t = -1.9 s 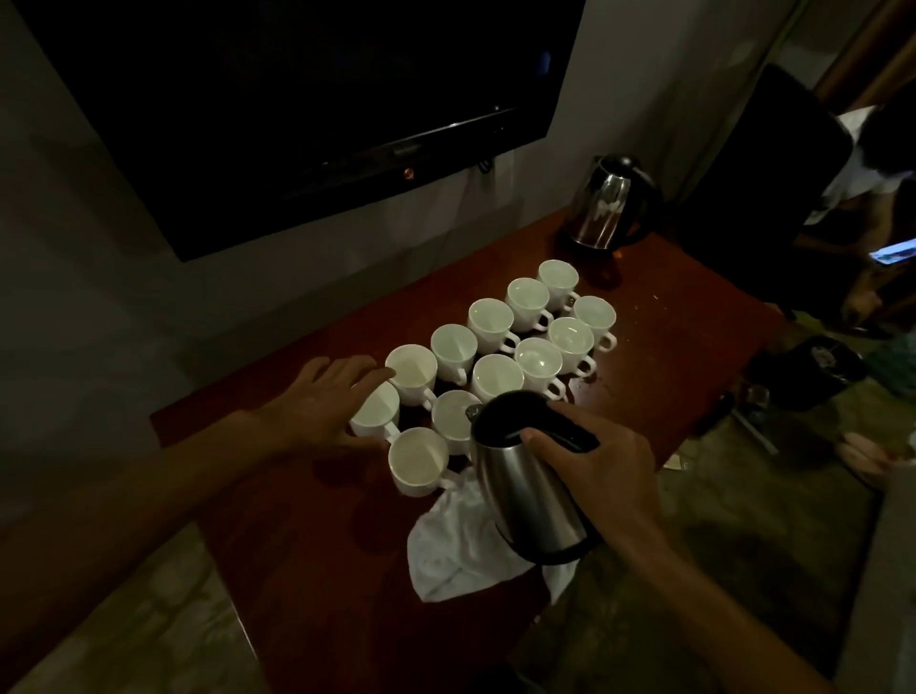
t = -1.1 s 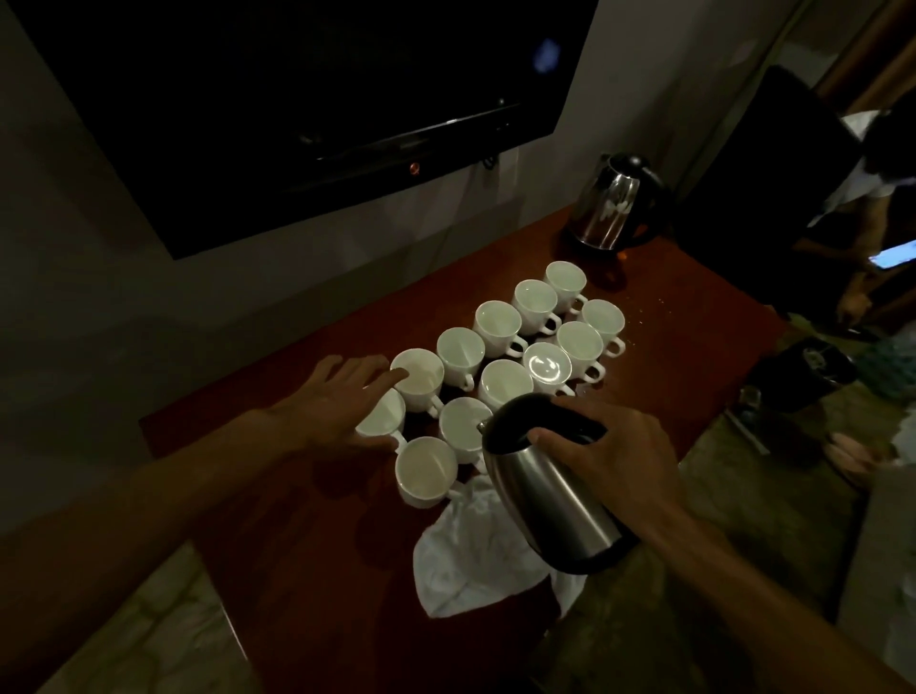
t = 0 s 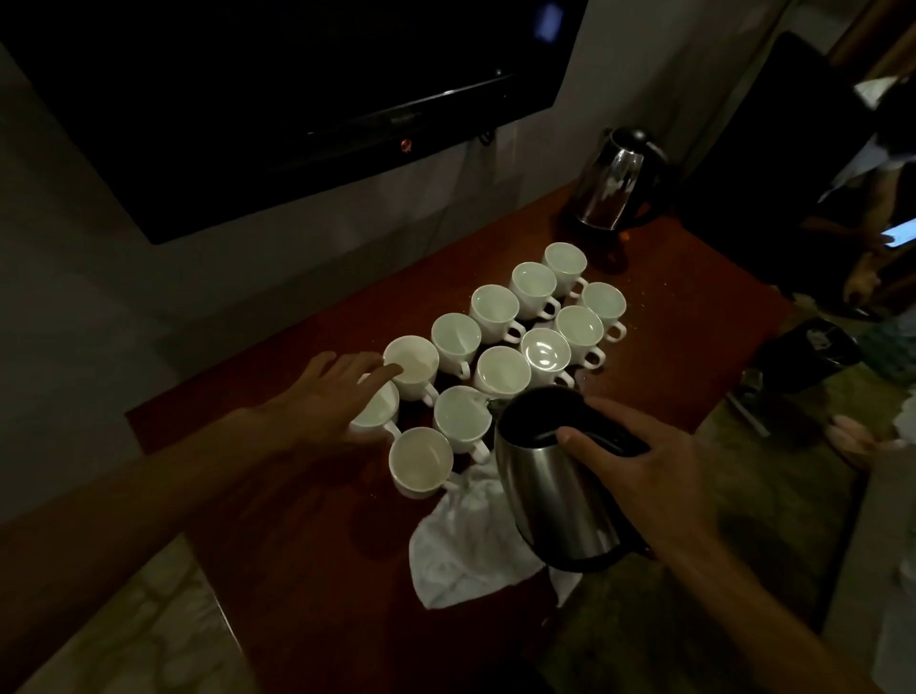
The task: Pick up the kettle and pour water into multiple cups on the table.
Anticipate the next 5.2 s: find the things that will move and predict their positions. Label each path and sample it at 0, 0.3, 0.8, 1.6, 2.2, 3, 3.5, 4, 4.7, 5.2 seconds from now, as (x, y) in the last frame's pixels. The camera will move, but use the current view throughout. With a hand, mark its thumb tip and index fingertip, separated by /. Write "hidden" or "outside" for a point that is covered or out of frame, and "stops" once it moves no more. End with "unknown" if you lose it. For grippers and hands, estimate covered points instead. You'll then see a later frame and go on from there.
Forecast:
brushed steel kettle with black handle: (563, 479) (569, 464) (574, 481) (568, 479) (555, 460) (514, 392) (491, 377) (502, 390) (489, 387) (480, 380)
left hand: (393, 433)/(398, 363) (393, 434)/(400, 365) (408, 433)/(412, 364) (396, 431)/(401, 363) (408, 415)/(406, 348) (381, 390)/(378, 327) (367, 380)/(367, 320) (369, 383)/(369, 325) (361, 389)/(360, 329) (358, 384)/(356, 327)
right hand: (573, 442)/(582, 397) (598, 435)/(608, 389) (586, 445)/(592, 400) (574, 440)/(576, 396) (570, 424)/(584, 373) (510, 335)/(529, 295) (478, 315)/(496, 286) (476, 329)/(487, 300) (458, 330)/(464, 310) (446, 326)/(452, 307)

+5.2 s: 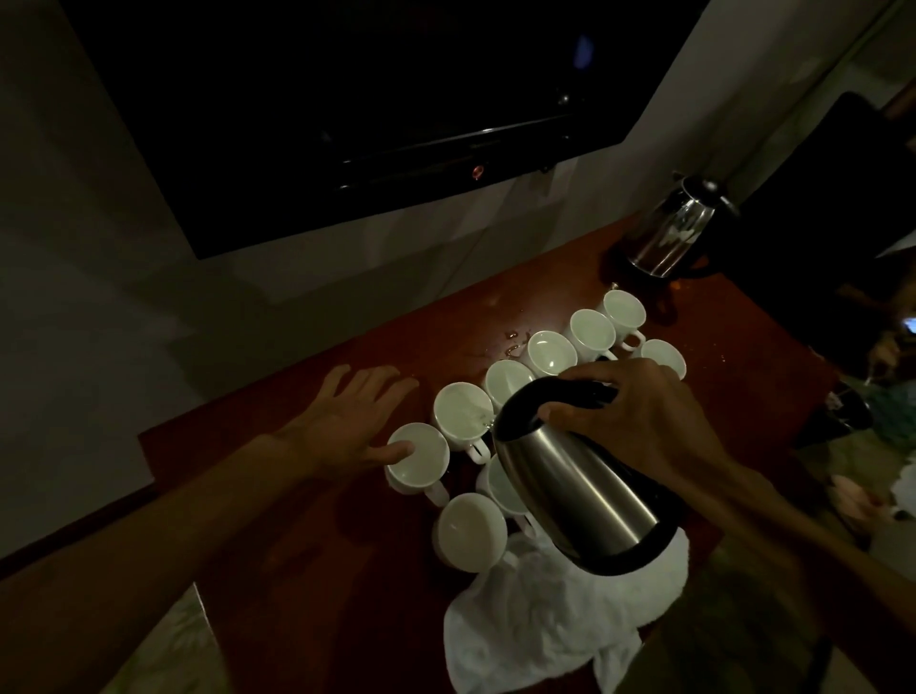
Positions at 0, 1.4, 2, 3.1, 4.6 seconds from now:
brushed steel kettle with black handle: (581, 478) (595, 479) (573, 538) (530, 551) (511, 528)
left hand: (415, 442)/(414, 373) (406, 449)/(405, 372) (396, 453)/(395, 372) (381, 467)/(384, 389) (369, 478)/(372, 406)
right hand: (544, 407)/(551, 385) (621, 427)/(628, 373) (575, 469)/(574, 418) (484, 475)/(499, 471) (463, 449)/(470, 435)

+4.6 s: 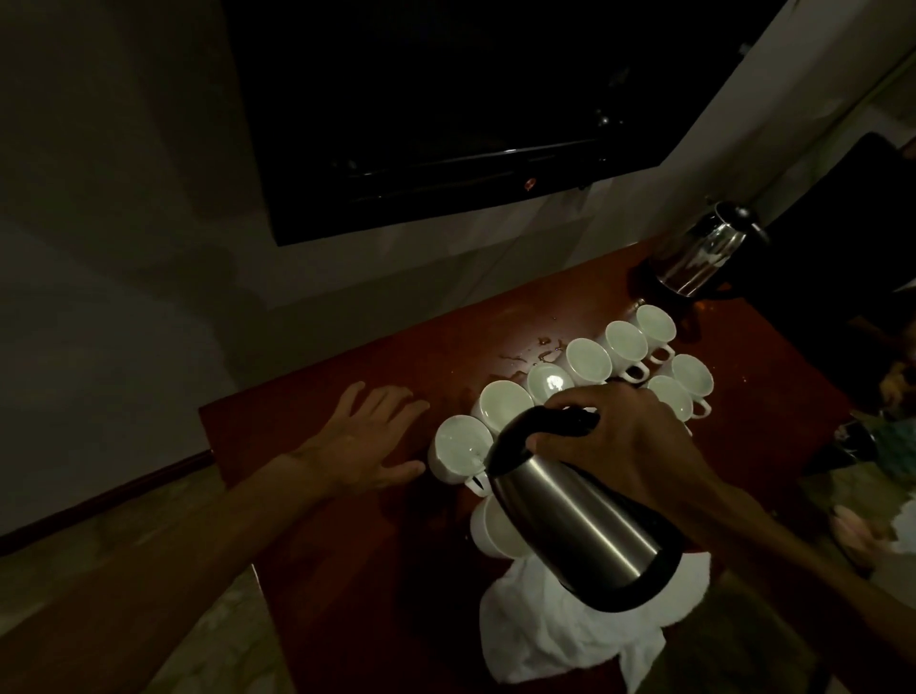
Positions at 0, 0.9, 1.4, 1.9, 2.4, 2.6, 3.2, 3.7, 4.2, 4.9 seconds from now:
brushed steel kettle with black handle: (577, 509) (631, 545) (687, 659) (672, 659) (664, 631) (663, 625) (651, 617) (646, 604) (641, 591) (633, 574)
left hand: (424, 461)/(426, 395) (441, 466)/(443, 390) (499, 520)/(504, 429) (505, 566)/(519, 457) (502, 562)/(511, 455) (499, 560)/(505, 455) (483, 551)/(489, 452) (477, 548)/(485, 460) (468, 543)/(478, 452) (469, 542)/(481, 452)
right hand: (531, 435)/(538, 423) (638, 481)/(645, 437) (689, 588)/(691, 530) (633, 563)/(639, 535) (608, 540)/(613, 516) (599, 541)/(604, 510) (578, 533)/(587, 507) (562, 521)/(570, 492) (551, 512)/(561, 480) (527, 505)/(543, 465)

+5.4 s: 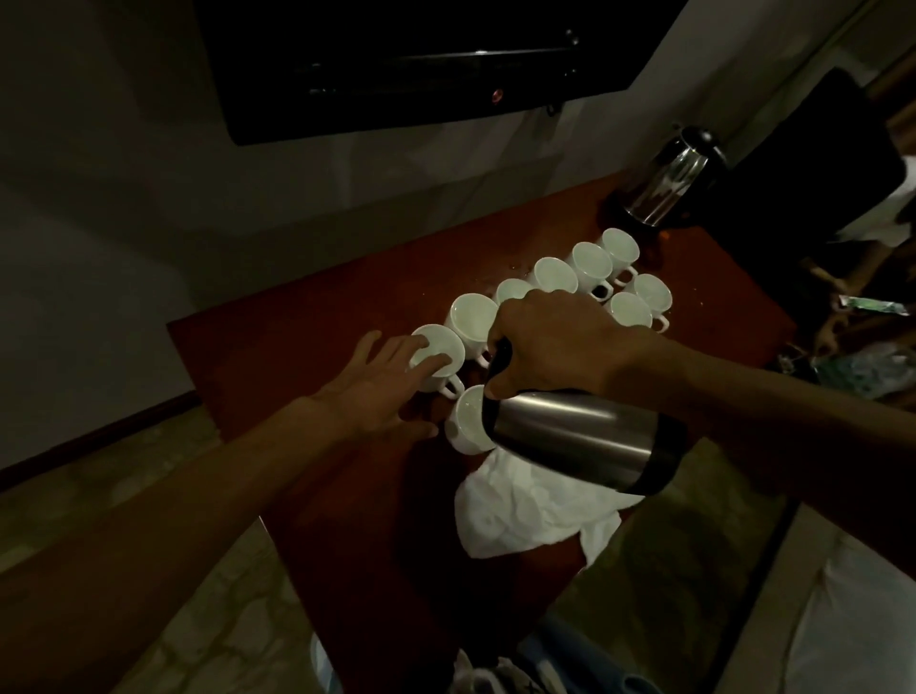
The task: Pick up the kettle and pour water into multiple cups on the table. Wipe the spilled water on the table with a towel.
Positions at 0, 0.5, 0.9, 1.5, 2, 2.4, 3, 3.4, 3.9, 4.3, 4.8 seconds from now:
brushed steel kettle with black handle: (581, 425) (593, 453) (572, 469) (614, 437) (707, 392) (791, 364) (807, 308) (787, 275) (763, 260) (738, 249) (725, 247)
left hand: (439, 428)/(447, 349) (436, 438)/(452, 356) (478, 434)/(495, 346) (598, 431)/(571, 325) (725, 393)/(706, 297) (807, 362)/(805, 275) (831, 282)/(829, 215) (830, 254)/(830, 192) (821, 242)/(816, 186) (798, 237)/(784, 185) (774, 242)/(768, 190)
right hand: (478, 382)/(494, 339) (559, 392)/(563, 377) (606, 421)/(602, 401) (721, 421)/(717, 377) (856, 381)/(871, 342) outside outside (894, 237)/(913, 222) (854, 228)/(867, 214) (815, 223)/(825, 209) (808, 225)/(808, 213)

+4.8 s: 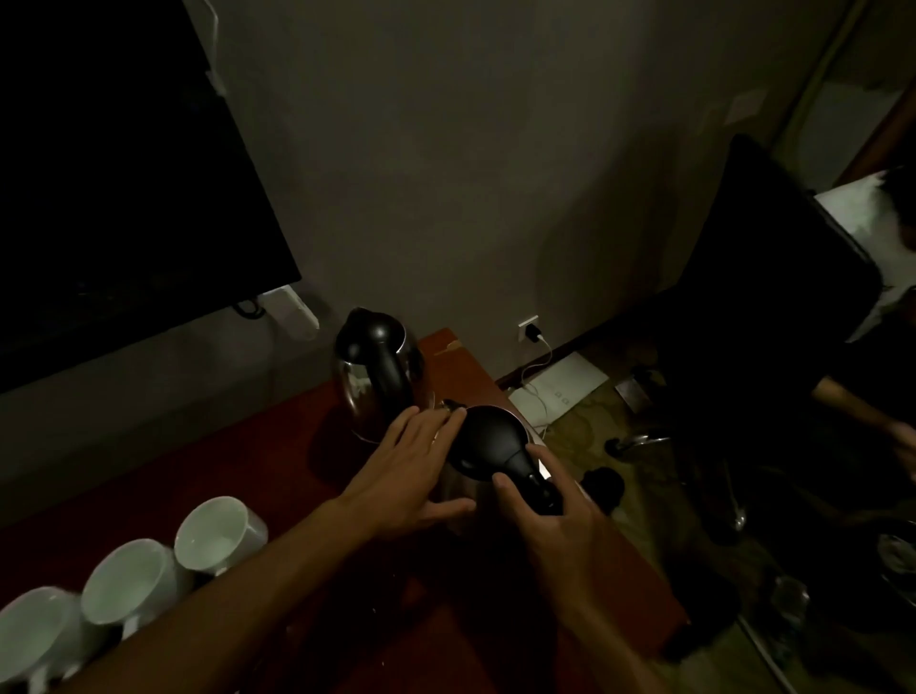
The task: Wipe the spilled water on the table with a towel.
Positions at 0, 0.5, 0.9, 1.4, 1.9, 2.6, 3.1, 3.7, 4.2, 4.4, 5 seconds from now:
left hand: (478, 500)/(463, 403) (340, 566)/(333, 482) outside outside outside outside outside outside outside outside outside/(288, 635)
right hand: (502, 482)/(530, 441) (449, 541)/(497, 464) outside/(239, 606) outside outside outside outside outside outside outside outside/(374, 610)

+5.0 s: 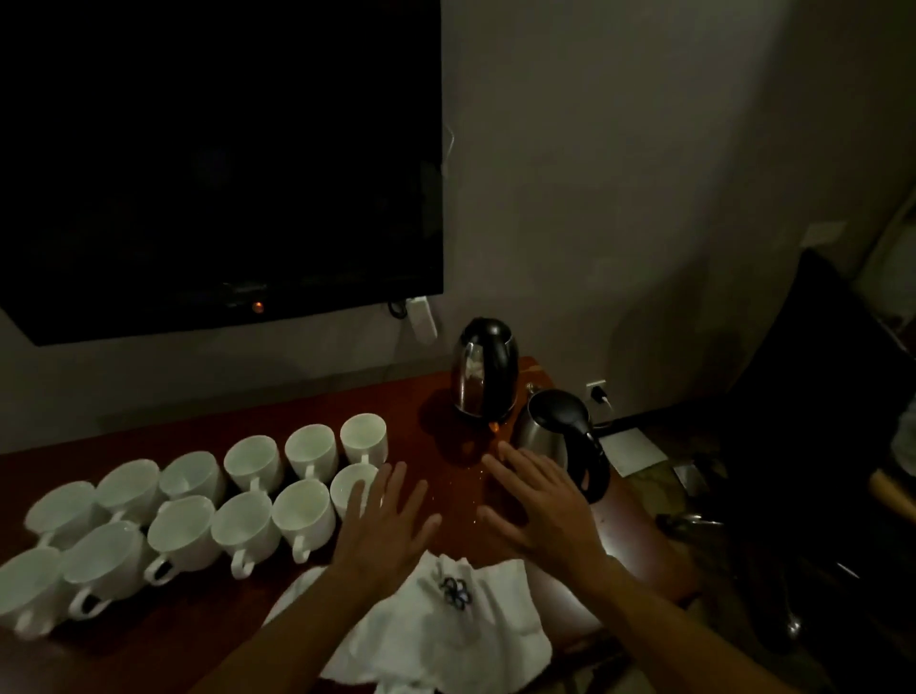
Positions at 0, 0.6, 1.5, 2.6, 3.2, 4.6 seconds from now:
shiny chrome kettle with black handle: (485, 369) (485, 369) (485, 369) (488, 377) (484, 382) (439, 393)
left hand: (438, 512)/(424, 471) (474, 367)/(466, 334) (511, 352)/(502, 316) (517, 362)/(511, 325) (511, 364)/(501, 327) (472, 365)/(448, 332)
right hand: (481, 506)/(485, 454) (527, 371)/(549, 325) (516, 381)/(539, 352) (511, 408)/(537, 375) (511, 409)/(538, 377) (443, 401)/(460, 376)

